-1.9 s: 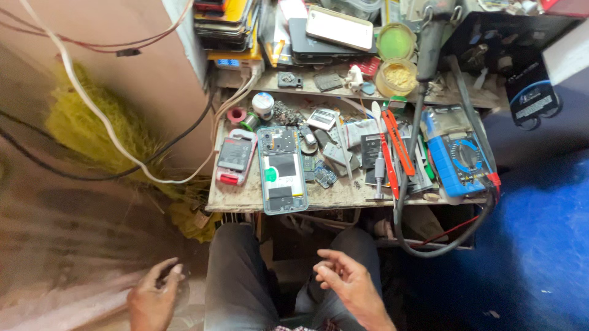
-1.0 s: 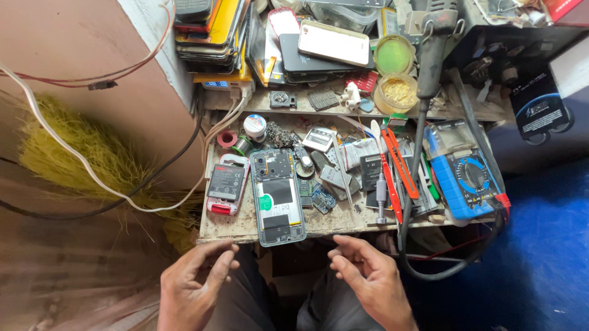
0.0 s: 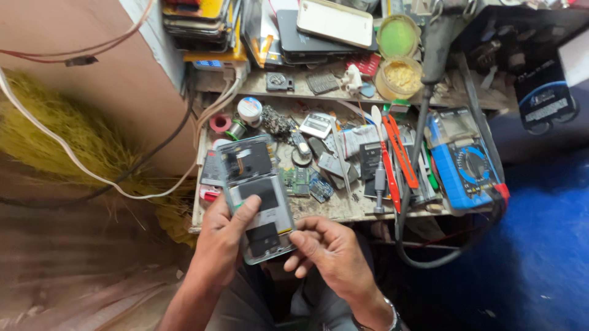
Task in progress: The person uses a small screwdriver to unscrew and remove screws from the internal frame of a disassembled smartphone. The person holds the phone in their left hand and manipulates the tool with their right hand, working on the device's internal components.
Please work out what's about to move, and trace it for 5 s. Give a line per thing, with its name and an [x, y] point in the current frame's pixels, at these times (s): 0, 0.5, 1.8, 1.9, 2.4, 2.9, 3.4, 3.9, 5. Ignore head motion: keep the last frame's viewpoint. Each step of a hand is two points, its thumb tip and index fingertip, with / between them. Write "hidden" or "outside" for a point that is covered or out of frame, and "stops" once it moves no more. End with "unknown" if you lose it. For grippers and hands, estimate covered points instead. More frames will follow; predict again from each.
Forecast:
teal smartphone with back cover removed: [257, 199] [244, 197] [256, 212] [256, 214] [257, 217] [260, 227] [301, 277] [302, 293] [301, 296]
small silver precision screwdriver: [380, 181] [382, 178] [371, 223] [387, 220] [390, 237] [390, 245] [349, 273] [345, 290] [351, 301]
left hand: [254, 199]/[261, 187] [239, 193]/[248, 171] [251, 207]/[258, 186] [251, 207]/[257, 186] [254, 212]/[260, 189] [260, 222]/[255, 191] [303, 280]/[311, 263] [302, 293]/[309, 287] [303, 300]/[307, 289]
right hand: [299, 237]/[291, 231] [382, 191]/[394, 190] [363, 223]/[366, 199] [372, 221]/[382, 201] [377, 238]/[387, 223] [377, 247]/[388, 235] [340, 293]/[345, 275] [333, 314]/[337, 294] [336, 329]/[338, 310]

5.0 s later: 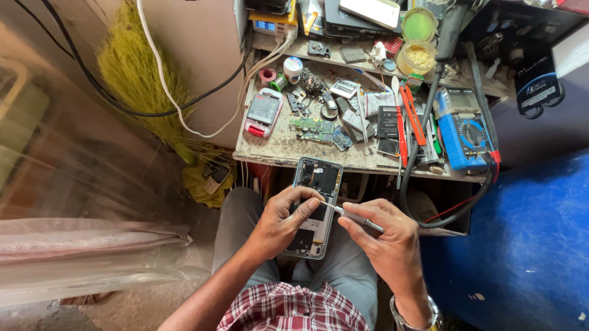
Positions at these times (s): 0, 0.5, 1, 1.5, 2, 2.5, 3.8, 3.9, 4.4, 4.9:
teal smartphone with back cover removed: [312, 208] [305, 210] [303, 212] [303, 211] [299, 202] [297, 201] [294, 199] [294, 199] [295, 201] [282, 208]
small silver precision screwdriver: [355, 218] [346, 215] [325, 214] [323, 210] [310, 207] [320, 219] [307, 210] [307, 210] [309, 212] [368, 190]
left hand: [316, 202]/[318, 200] [306, 206]/[284, 159] [305, 212]/[271, 167] [304, 212]/[275, 168] [301, 211]/[275, 171] [298, 215]/[273, 174] [293, 214]/[272, 175] [293, 213]/[272, 174] [294, 214]/[275, 177] [283, 207]/[261, 170]
right hand: [343, 222]/[348, 204] [338, 218]/[344, 201] [318, 219]/[324, 201] [314, 216]/[321, 197] [309, 213]/[317, 204] [307, 219]/[317, 202] [308, 215]/[314, 191] [310, 212]/[313, 193] [307, 218]/[314, 196] [358, 191]/[366, 184]

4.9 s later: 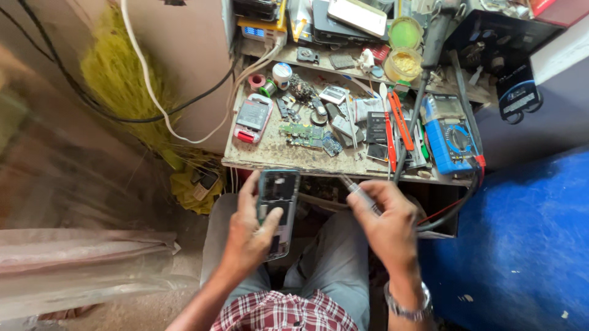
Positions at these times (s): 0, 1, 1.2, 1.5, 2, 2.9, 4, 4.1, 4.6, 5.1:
teal smartphone with back cover removed: [275, 213] [289, 220] [292, 225] [291, 225] [291, 228] [288, 234] [281, 214] stops
small silver precision screwdriver: [362, 195] [330, 216] [320, 219] [320, 222] [325, 228] [322, 209] [305, 206] [303, 207] [295, 205] [308, 209]
left hand: [276, 212]/[254, 175] [293, 214]/[293, 187] [292, 215]/[299, 207] [293, 214]/[296, 213] [293, 219]/[295, 214] [293, 229]/[296, 222] [282, 232]/[291, 218] stops
right hand: [351, 196]/[359, 188] [331, 220]/[330, 210] [324, 224]/[320, 214] [320, 227]/[318, 217] [319, 232]/[321, 219] [308, 210]/[311, 197] [296, 205]/[303, 197] [295, 212]/[303, 193] [294, 209]/[300, 194] [300, 209]/[304, 193]

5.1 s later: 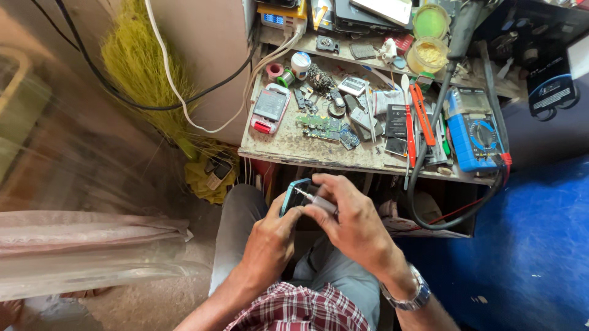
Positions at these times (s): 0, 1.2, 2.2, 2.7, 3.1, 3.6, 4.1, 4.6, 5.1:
teal smartphone with back cover removed: [294, 203] [296, 200] [297, 196] [306, 200] [304, 201] [301, 207] stops
small silver precision screwdriver: [321, 202] [319, 197] [376, 181] [338, 195] [342, 198] [348, 200] [342, 207] [337, 206] [331, 207]
left hand: [290, 226]/[302, 208] [288, 224]/[304, 207] [303, 189]/[308, 175] [311, 188]/[316, 186] [308, 189]/[310, 188] [306, 200]/[278, 149] [304, 201]/[274, 154] [304, 203]/[276, 156] [303, 202]/[279, 157]
right hand: [313, 202]/[318, 186] [316, 202]/[323, 178] [371, 182]/[375, 174] [335, 199]/[336, 192] [333, 203]/[335, 192] [343, 204]/[346, 191] [330, 208]/[334, 194] [324, 207]/[329, 196] [319, 208]/[328, 195]

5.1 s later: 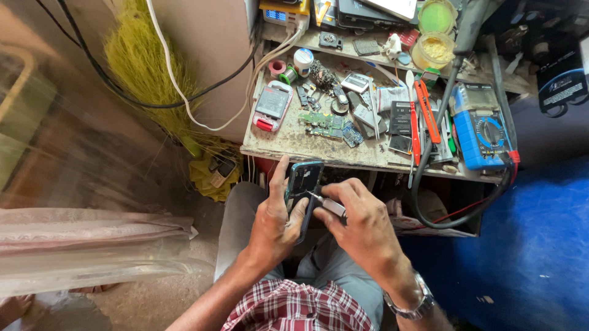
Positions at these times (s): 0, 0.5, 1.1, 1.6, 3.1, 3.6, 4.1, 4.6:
teal smartphone with back cover removed: [301, 202] [299, 195] [298, 188] [298, 185] [302, 189] [274, 203] stops
small silver precision screwdriver: [332, 206] [321, 199] [318, 196] [328, 200] [331, 204] [387, 162] [404, 160] [394, 169]
left hand: [304, 200]/[280, 156] [304, 202]/[285, 157] [302, 199]/[285, 154] [302, 197]/[286, 153] [303, 201]/[291, 156] [279, 193]/[248, 145] [273, 191]/[243, 146] [277, 191]/[265, 152]
right hand: [320, 206]/[329, 194] [314, 202]/[322, 190] [314, 200]/[321, 183] [318, 197]/[326, 174] [318, 207]/[325, 185] [384, 164]/[385, 146] [397, 159]/[408, 147] [386, 169]/[393, 162]

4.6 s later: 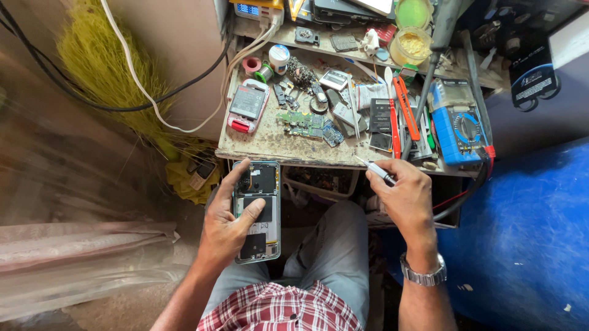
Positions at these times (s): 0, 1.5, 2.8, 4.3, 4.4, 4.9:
teal smartphone with back cover removed: [257, 211] [299, 270] [288, 246] [278, 243] [277, 239] [279, 237]
small silver precision screwdriver: [379, 171] [335, 272] [331, 245] [305, 236] [315, 244] [307, 233]
left hand: [262, 201]/[247, 162] [305, 258]/[309, 255] [281, 252]/[286, 211] [279, 257]/[279, 205] [278, 256]/[277, 207] [279, 253]/[282, 205]
right hand: [371, 171]/[377, 164] [332, 280]/[331, 261] [327, 250]/[333, 234] [304, 244]/[311, 233] [305, 245]/[311, 232] [307, 239]/[312, 227]

